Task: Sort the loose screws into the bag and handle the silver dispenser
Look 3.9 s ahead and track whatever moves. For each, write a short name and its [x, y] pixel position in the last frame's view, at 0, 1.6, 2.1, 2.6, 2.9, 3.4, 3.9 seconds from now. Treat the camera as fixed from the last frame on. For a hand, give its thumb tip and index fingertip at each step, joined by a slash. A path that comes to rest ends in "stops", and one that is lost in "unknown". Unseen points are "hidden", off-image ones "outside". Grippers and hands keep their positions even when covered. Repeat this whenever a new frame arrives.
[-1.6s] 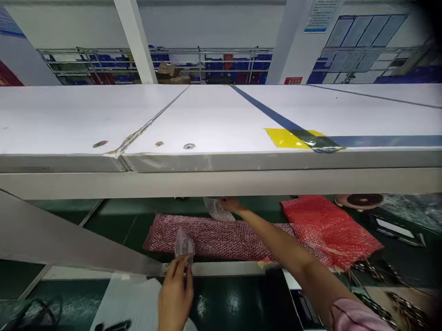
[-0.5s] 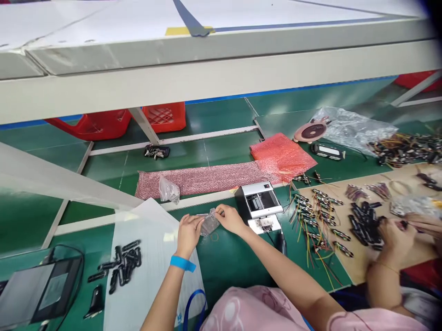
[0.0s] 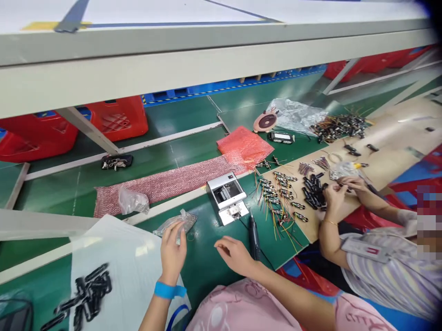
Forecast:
silver and black screw dispenser: [227, 197] [223, 201] [224, 206] [224, 204] [222, 210] [248, 238] [255, 245]
left hand: [184, 230]/[185, 223] [214, 204]/[214, 200] [214, 204]/[212, 201] [216, 202]/[215, 201] [213, 212]/[214, 212] [227, 248]/[231, 246] [225, 251]/[229, 244]
right hand: [220, 248]/[215, 250] [218, 172]/[224, 175] [216, 174]/[218, 176] [224, 171]/[226, 174] [239, 183]/[240, 190] unknown

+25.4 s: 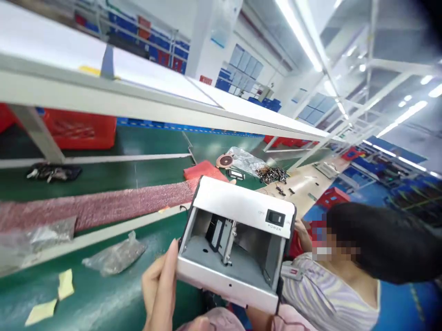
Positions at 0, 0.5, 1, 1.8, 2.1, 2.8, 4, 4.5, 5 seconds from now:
clear plastic bag of screws: [116, 257] [116, 257] [116, 257] [116, 257] [116, 257] [116, 261] [131, 261] [134, 257] [129, 263]
silver and black screw dispenser: [236, 244] [214, 250] [194, 255] [165, 186] stops

